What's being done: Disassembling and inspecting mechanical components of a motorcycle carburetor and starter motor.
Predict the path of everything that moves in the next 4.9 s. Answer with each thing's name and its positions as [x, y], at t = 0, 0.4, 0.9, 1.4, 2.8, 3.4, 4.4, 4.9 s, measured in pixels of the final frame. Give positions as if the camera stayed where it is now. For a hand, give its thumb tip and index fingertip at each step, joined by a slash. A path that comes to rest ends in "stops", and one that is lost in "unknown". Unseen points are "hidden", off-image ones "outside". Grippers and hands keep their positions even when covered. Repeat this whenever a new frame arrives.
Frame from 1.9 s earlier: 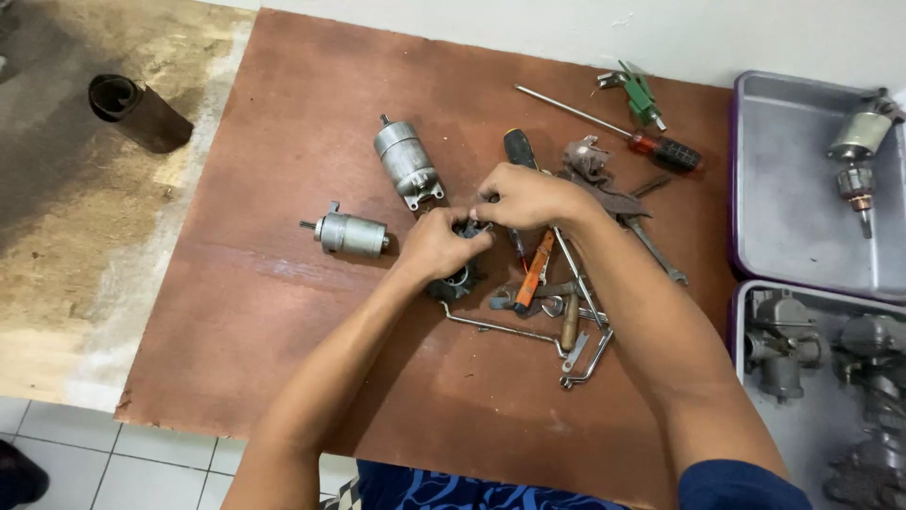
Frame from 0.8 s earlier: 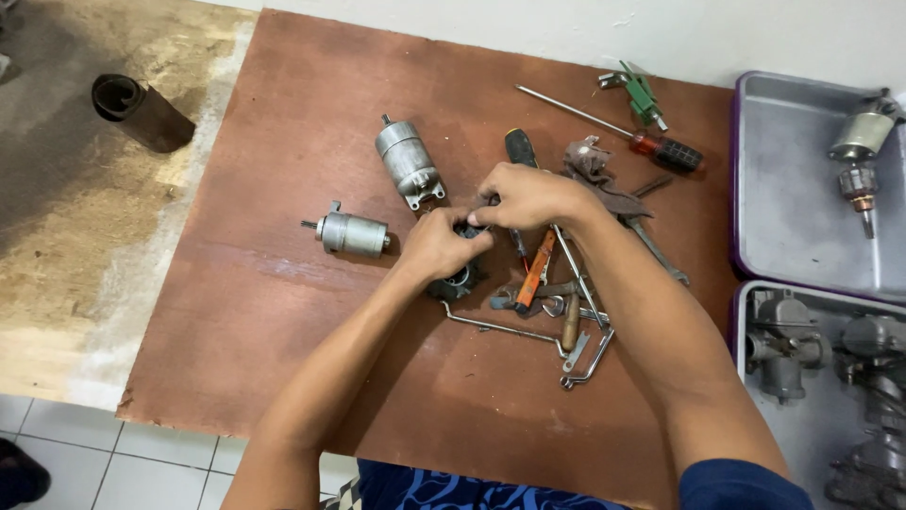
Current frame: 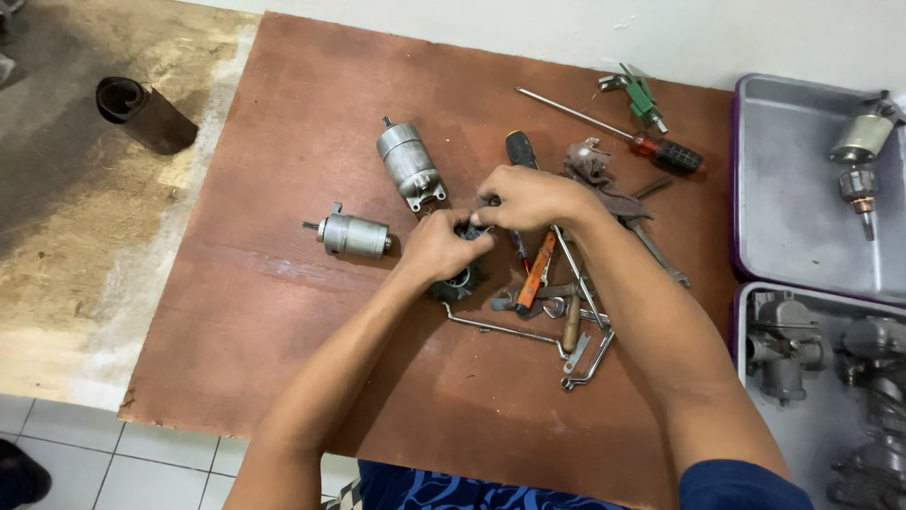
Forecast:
dark grey carburetor body: [457, 271] [458, 270] [457, 269] [460, 275] [464, 285] [470, 284] [470, 292] [472, 293]
stubby dark-handled screwdriver: hidden hidden hidden [543, 260] [522, 257] [525, 264] [540, 247] [547, 245]
left hand: [491, 241]/[476, 243] [492, 242]/[475, 244] [493, 238]/[472, 245] [494, 244]/[477, 248] [502, 260]/[481, 258] [508, 263]/[480, 263] [498, 233]/[482, 273] [503, 235]/[489, 275]
right hand: [480, 222]/[493, 224] [476, 228]/[491, 226] [484, 222]/[484, 220] [528, 282]/[523, 272] [502, 281]/[488, 243] [507, 275]/[488, 243] [520, 271]/[505, 247] [528, 269]/[513, 234]

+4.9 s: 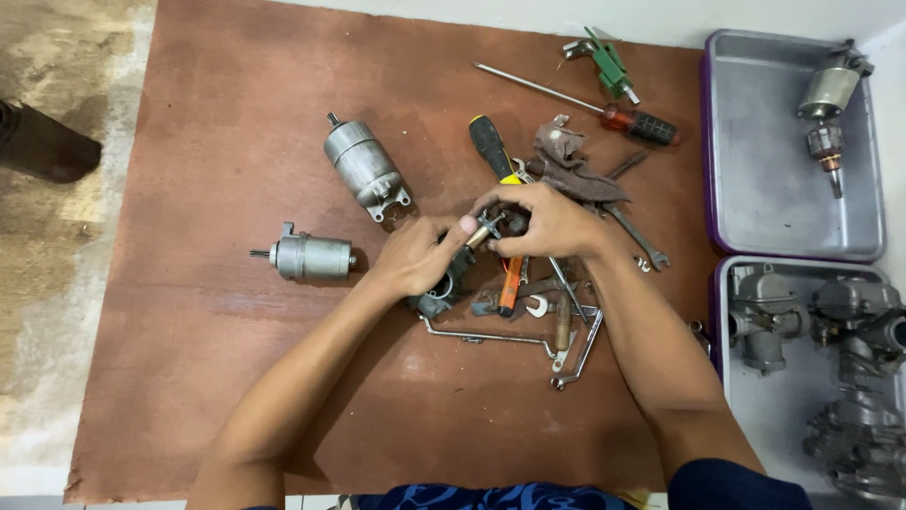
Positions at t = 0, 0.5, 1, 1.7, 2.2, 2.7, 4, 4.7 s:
metal throttle slide with spring: [477, 238] [482, 237] [488, 233] [486, 240] [490, 234] [521, 227] [453, 362] [468, 350]
small metal carburetor cap: [490, 224] [500, 225] [509, 221] hidden hidden hidden hidden [509, 365]
stubby dark-handled screwdriver: [515, 222] [518, 224] [526, 219] [513, 234] [516, 228] [560, 222] [499, 364] [529, 312]
left hand: [469, 220]/[457, 260] [471, 220]/[456, 264] [471, 222]/[457, 262] [473, 222]/[462, 260] [474, 223]/[465, 259] [471, 222]/[467, 256] [472, 225]/[466, 259] [458, 236]/[452, 254]
right hand: [498, 251]/[479, 213] [498, 251]/[481, 229] [503, 248]/[488, 224] [488, 259]/[478, 242] [491, 249]/[481, 229] [525, 240]/[517, 216] [491, 369]/[472, 352] [498, 312]/[496, 277]

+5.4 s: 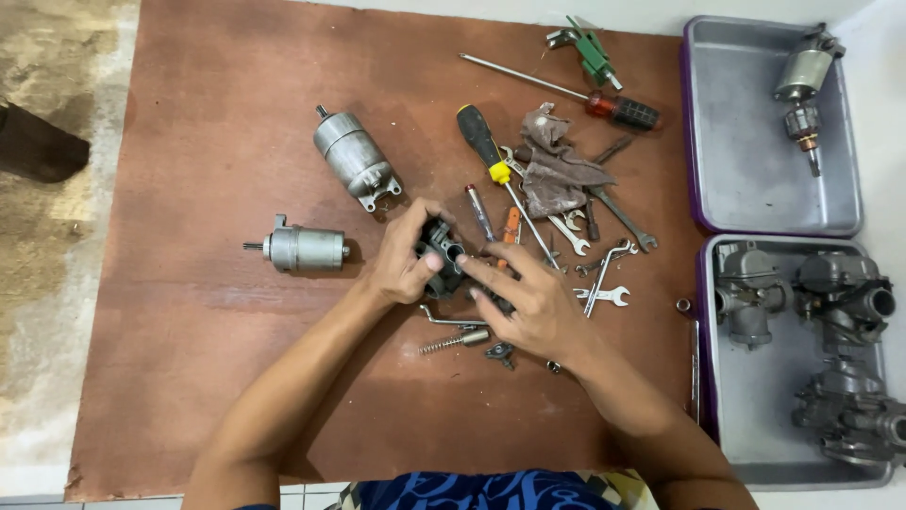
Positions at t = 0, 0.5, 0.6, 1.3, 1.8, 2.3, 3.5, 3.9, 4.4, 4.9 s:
stubby dark-handled screwdriver: [497, 299] [497, 300] [499, 298] [512, 288] [521, 281] [526, 262] [548, 240] [550, 244] [570, 240] [570, 240]
left hand: [440, 264]/[453, 220] [447, 271]/[457, 218] [448, 269]/[456, 217] [447, 272]/[459, 221] [450, 275]/[459, 220] [448, 272]/[459, 221] [444, 267]/[457, 220] [422, 245]/[443, 212] [426, 246]/[445, 206] [452, 280]/[465, 222]
right hand: [478, 288]/[461, 259] [466, 296]/[459, 255] [470, 296]/[463, 254] [475, 316]/[464, 271] [494, 289]/[494, 229] [521, 262]/[525, 245] [541, 240]/[539, 212] [532, 240]/[530, 217] [491, 285]/[493, 285] [444, 340]/[475, 329]

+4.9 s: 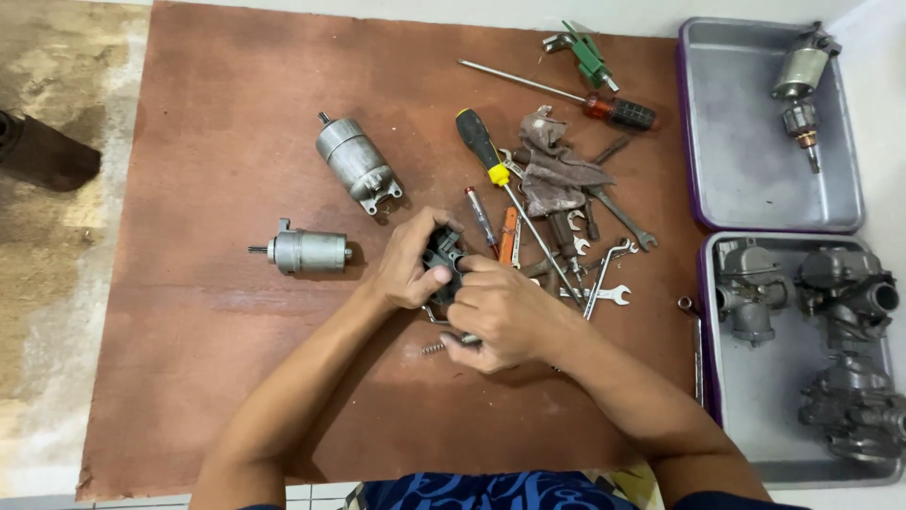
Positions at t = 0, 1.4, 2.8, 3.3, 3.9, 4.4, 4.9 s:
left hand: [447, 279]/[459, 223] [424, 262]/[433, 215] [452, 305]/[456, 251] [449, 309]/[457, 257] [446, 295]/[449, 242] stops
right hand: [440, 338]/[470, 327] [511, 304]/[523, 290] [432, 365]/[447, 347] [463, 333]/[457, 338] [481, 355]/[489, 350] [452, 355]/[480, 344] [450, 342]/[477, 333]

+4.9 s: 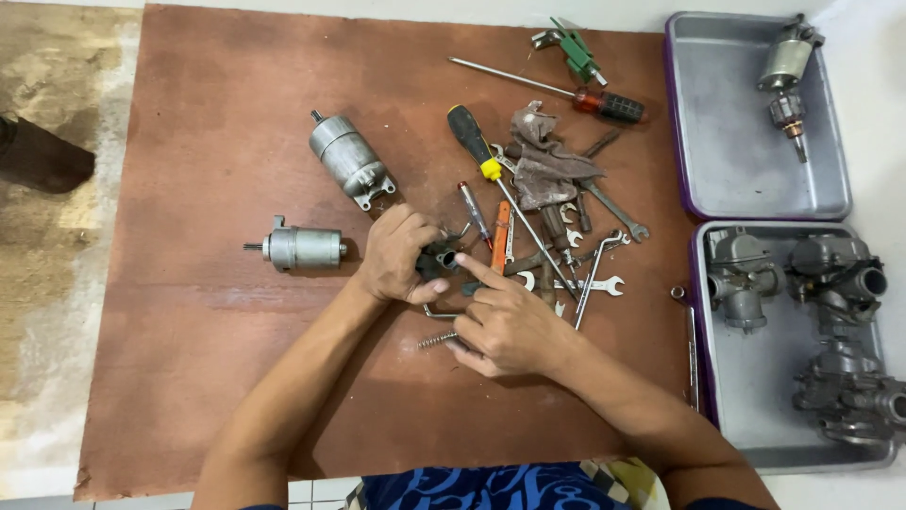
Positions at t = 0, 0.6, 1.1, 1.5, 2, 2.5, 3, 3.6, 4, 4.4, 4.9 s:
dark grey carburetor body: [437, 259] [439, 259] [440, 259] [440, 260] [436, 260] [436, 260] [432, 248] [432, 240] stops
grey sandpaper strip: [470, 289] [470, 289] [470, 289] [470, 289] [470, 289] [470, 289] [470, 289] [470, 289] [482, 279] [480, 279] [486, 276]
left hand: [446, 288]/[445, 233] [447, 286]/[446, 234] [446, 288]/[445, 233] [451, 290]/[450, 236] [450, 289]/[450, 236] [446, 290]/[451, 238] [435, 274]/[436, 227] [434, 263]/[430, 220] stops
right hand: [448, 337]/[475, 328] [438, 346]/[461, 333] [452, 339]/[479, 329] [441, 349]/[467, 329] [443, 351]/[460, 335] [430, 353]/[447, 338] [506, 253]/[511, 241] [521, 282]/[508, 259] [503, 292]/[501, 285] [491, 290]/[505, 293] [500, 276]/[495, 275]

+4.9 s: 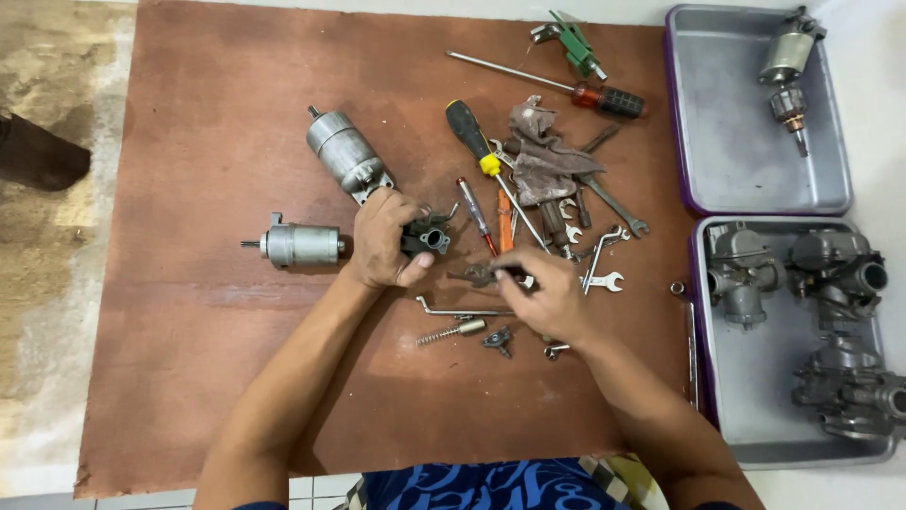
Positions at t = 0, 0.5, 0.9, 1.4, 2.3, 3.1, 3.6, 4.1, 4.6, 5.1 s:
grey sandpaper strip: [481, 272] [472, 234] [488, 226] [489, 231] [460, 249] [463, 260] [475, 263] stops
left hand: [429, 263]/[425, 214] [441, 266]/[432, 219] [444, 267]/[435, 222] [446, 263]/[435, 222] [451, 255]/[446, 227] [459, 260]/[451, 234] [455, 251]/[455, 237] stops
right hand: [495, 274]/[491, 272] [490, 249]/[487, 230] [479, 242]/[482, 219] [474, 254]/[478, 240] [479, 275]/[462, 257] [471, 262]/[468, 256] [485, 275]/[479, 264] [466, 334]/[470, 321] [452, 322]/[459, 313] [449, 307]/[448, 303]

